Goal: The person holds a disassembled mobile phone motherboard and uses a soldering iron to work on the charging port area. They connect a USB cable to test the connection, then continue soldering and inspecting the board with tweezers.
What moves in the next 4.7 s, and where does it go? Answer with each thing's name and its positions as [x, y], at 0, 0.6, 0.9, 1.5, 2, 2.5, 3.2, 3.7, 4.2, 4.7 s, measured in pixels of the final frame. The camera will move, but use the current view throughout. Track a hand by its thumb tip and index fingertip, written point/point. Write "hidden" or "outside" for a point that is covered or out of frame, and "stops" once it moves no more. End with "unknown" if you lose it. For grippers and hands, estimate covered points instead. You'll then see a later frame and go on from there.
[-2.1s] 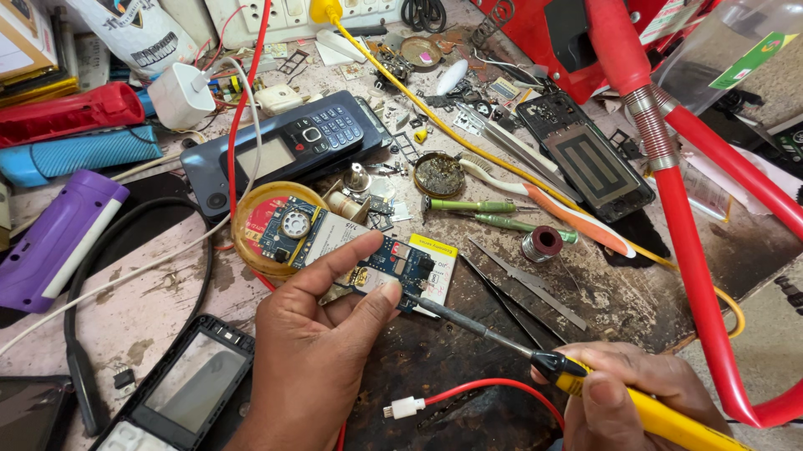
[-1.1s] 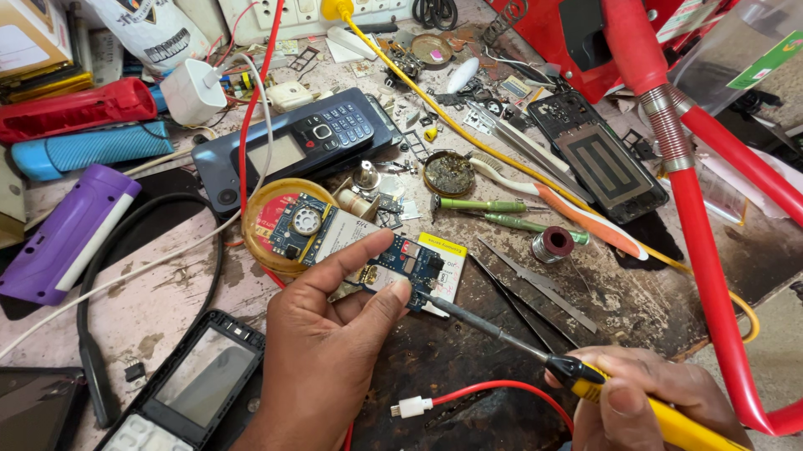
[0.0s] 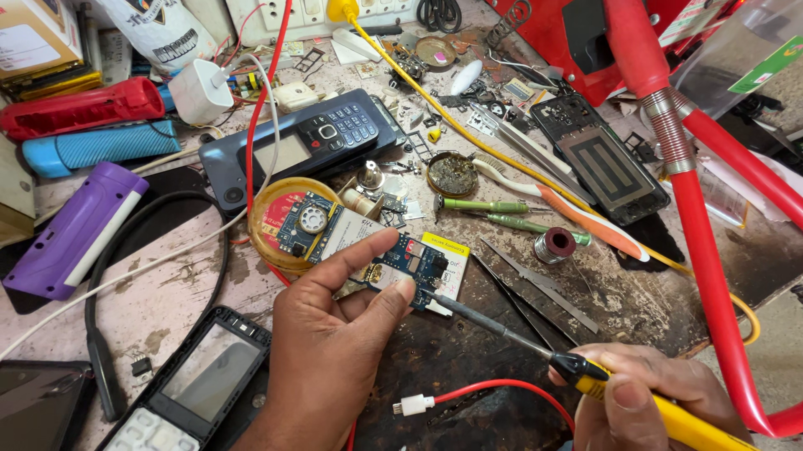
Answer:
yellow soldering iron: [590, 377] [581, 367] [626, 241] [774, 318] outside [797, 427] [793, 422] [603, 382] [591, 377] [597, 375]
right hand: [628, 382]/[629, 373] [616, 365]/[612, 360] [615, 234]/[624, 227] [796, 343]/[763, 330] outside outside/[784, 441] outside/[770, 418] [642, 389]/[613, 367] [631, 386]/[628, 380] [637, 384]/[631, 378]

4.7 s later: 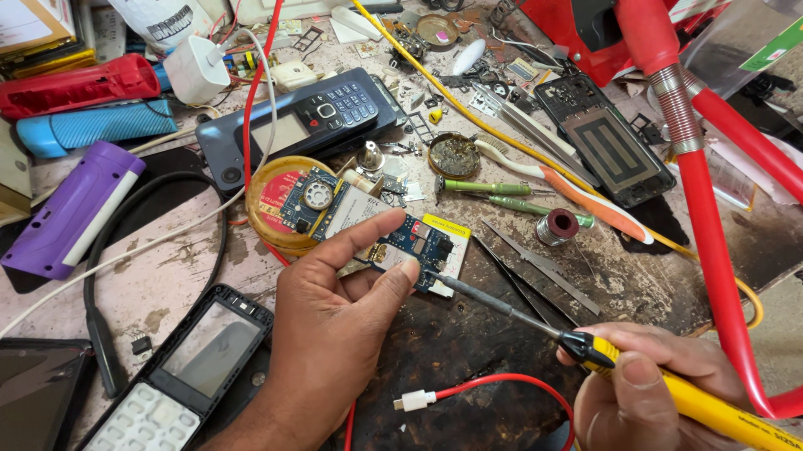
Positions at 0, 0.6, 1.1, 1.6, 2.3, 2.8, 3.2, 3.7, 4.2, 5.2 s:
right hand: [640, 362]/[634, 357] [636, 360]/[632, 362] [635, 359]/[630, 354] [643, 358]/[637, 353] [633, 355]/[627, 361] [632, 359]/[620, 353] [636, 358]/[627, 355] [645, 366]/[630, 362] [619, 360]/[612, 344] [625, 360]/[620, 354]

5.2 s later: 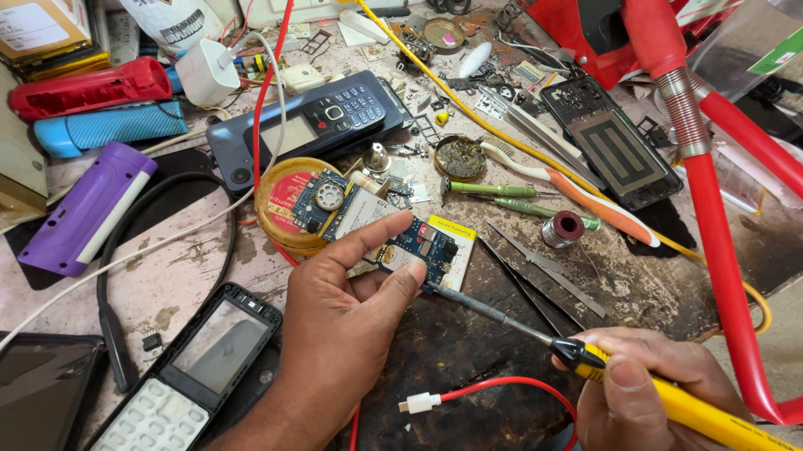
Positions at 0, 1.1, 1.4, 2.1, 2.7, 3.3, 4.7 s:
yellow soldering iron: [591, 361] [782, 391] [773, 400] [759, 387] [664, 397] [610, 365] [605, 364]
right hand: [629, 362]/[624, 356] [778, 429]/[731, 391] [802, 427]/[757, 413] [788, 406]/[750, 401] [709, 383]/[655, 364] [641, 372]/[608, 365] [632, 358]/[603, 355]

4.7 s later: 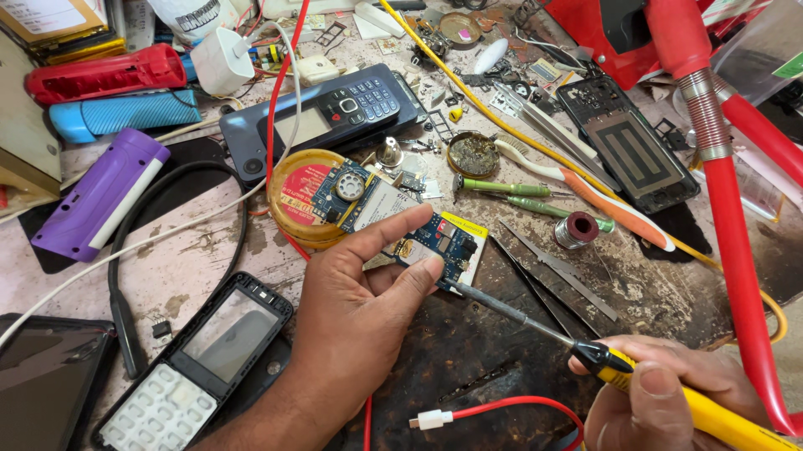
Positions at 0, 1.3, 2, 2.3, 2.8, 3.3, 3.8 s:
yellow soldering iron: [615, 366] [634, 189] [657, 344] [626, 353] [614, 350] [618, 356] [601, 352]
right hand: [644, 361]/[613, 356] [583, 170]/[598, 165] [710, 314]/[680, 338] [678, 348]/[665, 361] [662, 347]/[661, 362] [657, 351]/[670, 350] [632, 350]/[616, 352]

